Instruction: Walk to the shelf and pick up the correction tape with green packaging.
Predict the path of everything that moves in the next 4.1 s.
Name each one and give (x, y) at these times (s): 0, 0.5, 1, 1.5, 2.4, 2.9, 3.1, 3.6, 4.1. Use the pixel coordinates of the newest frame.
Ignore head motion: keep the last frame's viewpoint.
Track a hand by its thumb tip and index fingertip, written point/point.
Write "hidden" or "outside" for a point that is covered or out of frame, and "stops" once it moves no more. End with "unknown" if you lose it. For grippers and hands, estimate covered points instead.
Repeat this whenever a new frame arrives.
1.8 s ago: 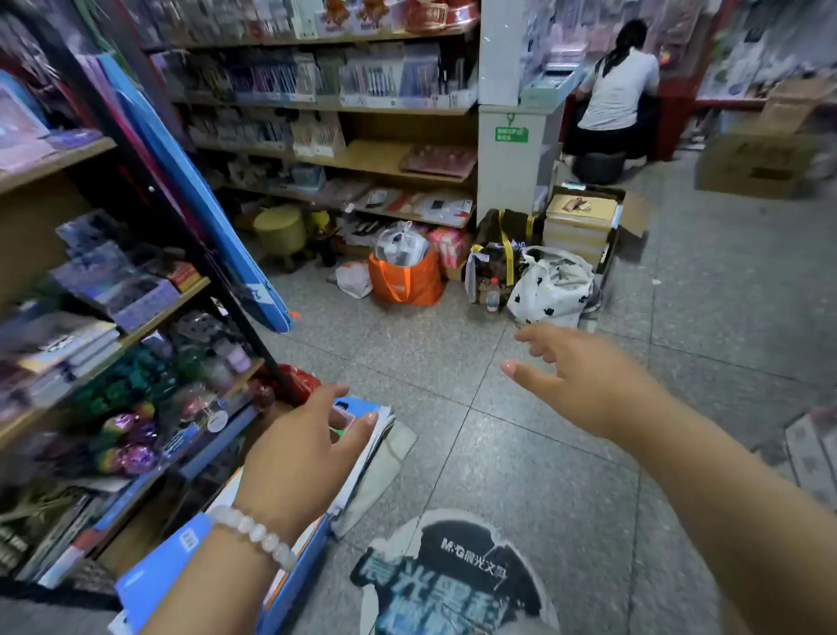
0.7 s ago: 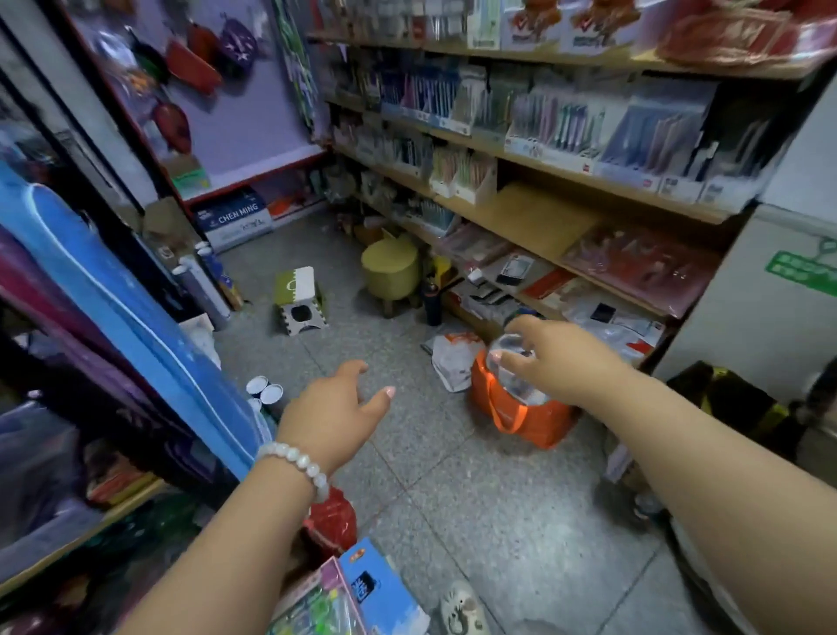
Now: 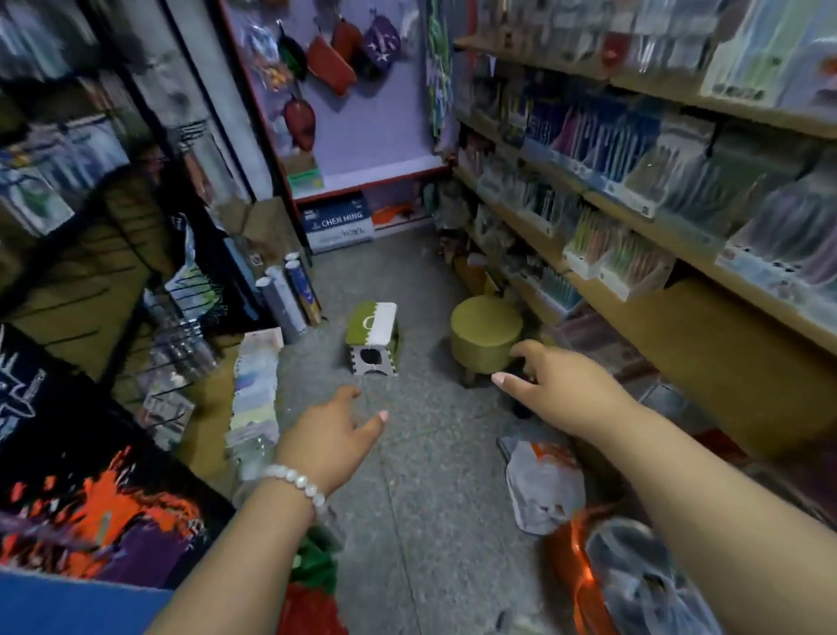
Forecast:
left hand: (385, 403)/(358, 380) (354, 282)/(332, 279) (290, 214)/(273, 216) (240, 201)/(227, 204) (161, 240)/(133, 253) (145, 263)/(129, 281) (167, 274)/(157, 294) (225, 343)/(221, 359) (256, 400)/(256, 416)
right hand: (492, 370)/(510, 343) (419, 245)/(429, 237) (340, 186)/(348, 182) (277, 166)/(277, 165) (158, 208)/(148, 213) (155, 230)/(136, 244) (174, 250)/(154, 266) (224, 325)/(208, 339) (240, 388)/(226, 397)

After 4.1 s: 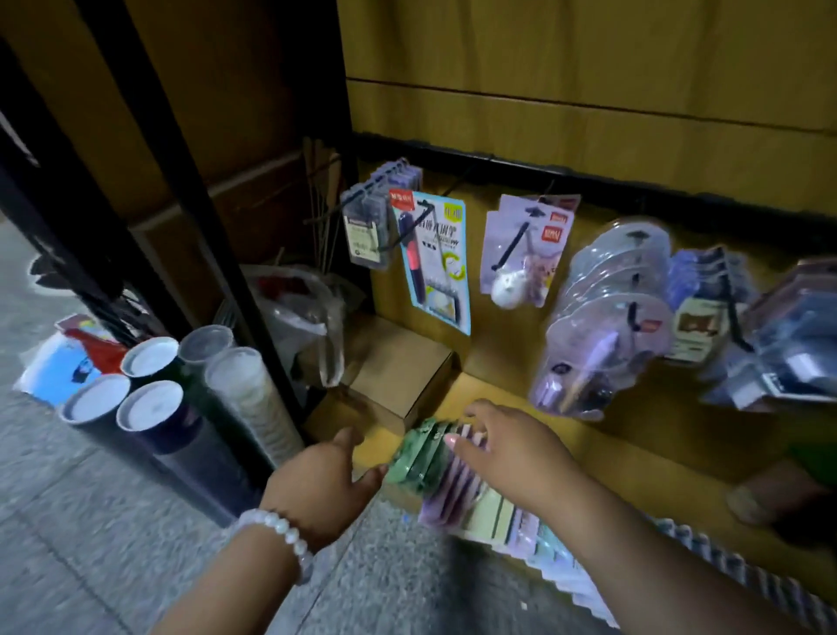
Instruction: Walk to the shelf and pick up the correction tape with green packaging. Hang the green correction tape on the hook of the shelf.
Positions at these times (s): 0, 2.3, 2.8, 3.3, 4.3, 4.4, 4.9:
green correction tape pack: (438, 461) (438, 461) (438, 461) (399, 482) (339, 499) (339, 507) (338, 490)
green correction tape pack: (411, 454) (402, 448) (379, 489) (343, 509) (316, 530) (310, 517) (280, 477)
green correction tape pack: (425, 458) (413, 472) (394, 543) (359, 553) (339, 575) (336, 572) (320, 554)
left hand: (388, 457)/(358, 440) (368, 472)/(345, 457) (385, 487)/(395, 486) (345, 499)/(360, 492) (314, 504)/(335, 512) (301, 484)/(343, 492) (328, 477)/(341, 461)
right hand: (443, 431)/(460, 403) (419, 431)/(425, 434) (409, 439)/(415, 452) (387, 454)/(420, 436) (342, 534)/(342, 462) (341, 544)/(335, 463) (330, 485)/(365, 472)

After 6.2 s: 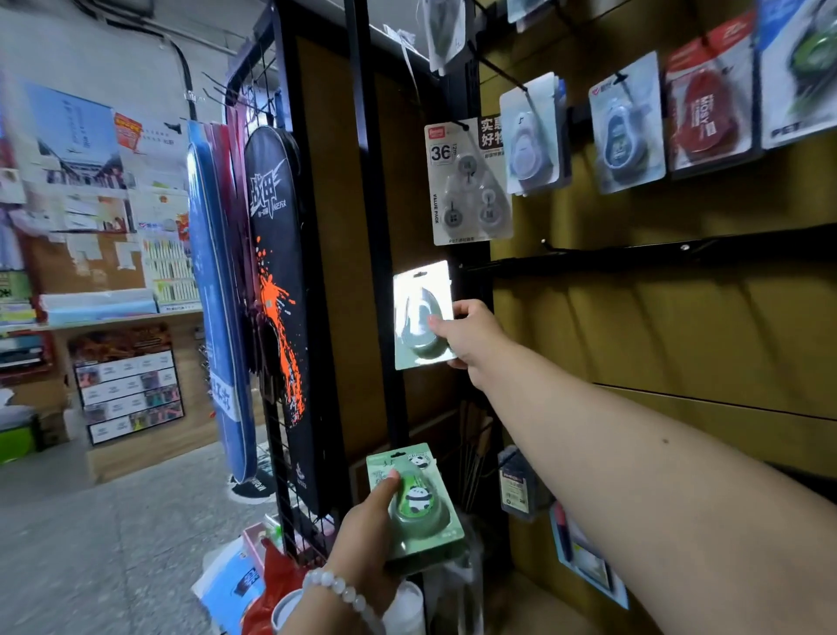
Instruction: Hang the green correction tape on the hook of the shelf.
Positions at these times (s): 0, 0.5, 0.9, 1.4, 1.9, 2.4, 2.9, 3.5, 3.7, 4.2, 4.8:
green correction tape pack: (424, 316) (412, 308) (408, 309) (400, 314) (422, 316) (429, 309) stops
green correction tape pack: (415, 499) (384, 461) (383, 455) (387, 445) (381, 447) (399, 510) (408, 357) (404, 314) (415, 311) (406, 311) (406, 311)
green correction tape pack: (429, 556) (410, 525) (408, 518) (412, 507) (408, 506) (365, 469) (386, 461) (385, 451) (389, 455) (406, 467) (408, 371)
left hand: (408, 473)/(427, 496) (393, 454)/(409, 473) (392, 451)/(409, 466) (393, 438)/(410, 454) (393, 438)/(409, 454) (407, 455)/(419, 481) (371, 461)/(384, 462) (364, 446)/(376, 450) (370, 450)/(383, 456) (388, 456)/(406, 454) (371, 447)/(395, 458)
right hand: (429, 313)/(445, 305) (428, 308)/(442, 303) (425, 304)/(441, 302) (415, 305)/(433, 305) (430, 327)/(462, 323) (396, 480)/(422, 489) (418, 369)/(426, 359) (416, 312)/(430, 313) (426, 311)/(449, 314) (421, 406)/(433, 429) (409, 373)/(415, 377)

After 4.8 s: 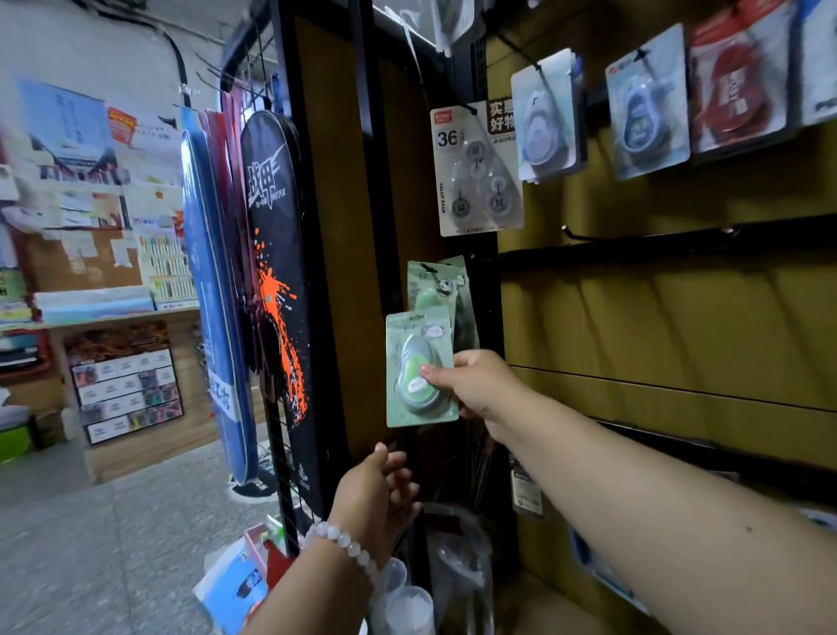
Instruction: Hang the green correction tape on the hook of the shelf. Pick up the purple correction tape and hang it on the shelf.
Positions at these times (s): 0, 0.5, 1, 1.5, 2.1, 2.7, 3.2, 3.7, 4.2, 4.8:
green correction tape pack: (420, 368) (420, 306) (423, 316) (438, 315) stops
left hand: (379, 448)/(405, 460) (385, 451)/(406, 463) (390, 469)/(409, 480) (399, 481)/(410, 495) (442, 554)/(455, 577) outside outside outside outside outside
right hand: (419, 370)/(426, 374) (416, 304)/(434, 313) (415, 310)/(435, 319) (442, 320)/(463, 334) (463, 467)/(473, 495) outside outside outside outside outside

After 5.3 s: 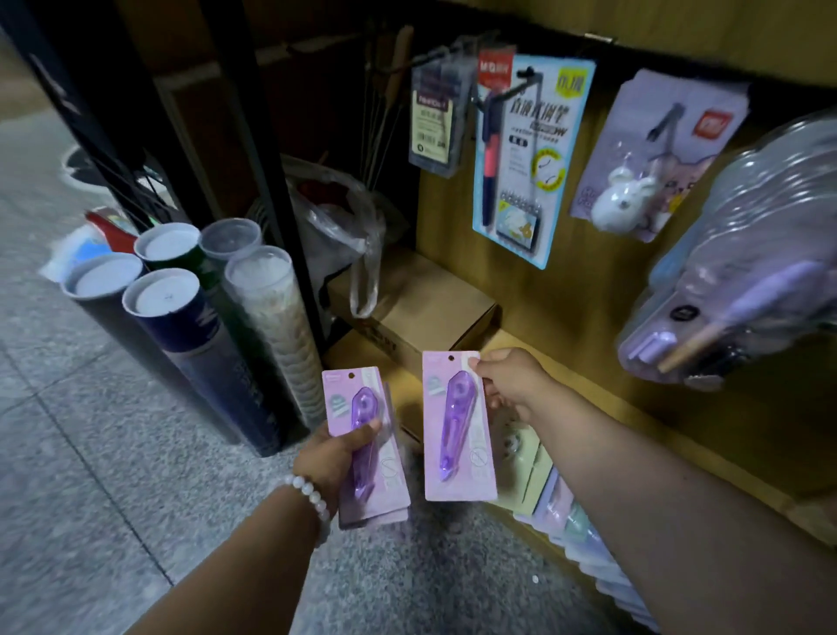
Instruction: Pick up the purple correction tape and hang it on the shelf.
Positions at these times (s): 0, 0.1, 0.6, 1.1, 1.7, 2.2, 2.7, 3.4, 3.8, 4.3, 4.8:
purple correction tape pack: (458, 424) (440, 423) (399, 422) (427, 333) hidden hidden hidden hidden hidden hidden hidden
purple correction tape pack: (364, 443) (359, 437) (311, 380) (252, 356) outside hidden outside outside outside hidden hidden
purple correction tape pack: (379, 520) (380, 516) (369, 505) (342, 480) (290, 274) (283, 176) (264, 191) (279, 222) (298, 260) (240, 110) (246, 64)
left hand: (379, 431)/(376, 420) (377, 421)/(376, 412) (390, 384)/(398, 383) (320, 257)/(354, 287) outside/(302, 92) outside outside/(308, 41) outside/(284, 61) outside/(325, 86) (207, 21)/(280, 113) outside/(289, 84)
right hand: (469, 362)/(472, 367) (454, 355)/(453, 363) (411, 308)/(422, 331) (395, 274)/(398, 284) unknown

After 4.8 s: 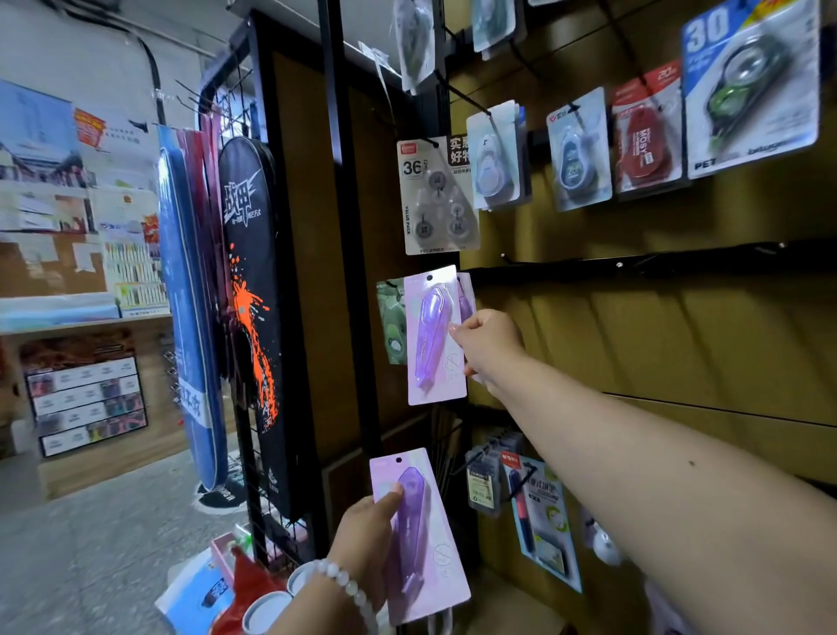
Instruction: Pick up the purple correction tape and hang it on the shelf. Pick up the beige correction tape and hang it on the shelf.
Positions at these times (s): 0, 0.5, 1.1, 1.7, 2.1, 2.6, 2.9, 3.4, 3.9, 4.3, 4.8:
purple correction tape pack: (434, 335) (443, 336) (470, 300) (470, 300) (470, 300) (470, 300) (470, 300) (470, 300) hidden hidden hidden
purple correction tape pack: (418, 534) (412, 530) (411, 538) (443, 431) (436, 335) (437, 334) (451, 330) (457, 340) hidden hidden hidden
left hand: (401, 490)/(419, 512) (398, 485)/(414, 510) (396, 491)/(410, 515) (384, 485)/(384, 510) (389, 501)/(388, 517) (384, 508)/(385, 523) (383, 517)/(382, 531) (413, 598)/(403, 615) outside outside outside
right hand: (453, 322)/(466, 333) (463, 329)/(468, 334) (421, 463)/(440, 487) (430, 423)/(439, 433) (425, 318)/(445, 320) (424, 316)/(447, 324) (444, 319)/(469, 325) (470, 488)/(498, 510) outside outside outside

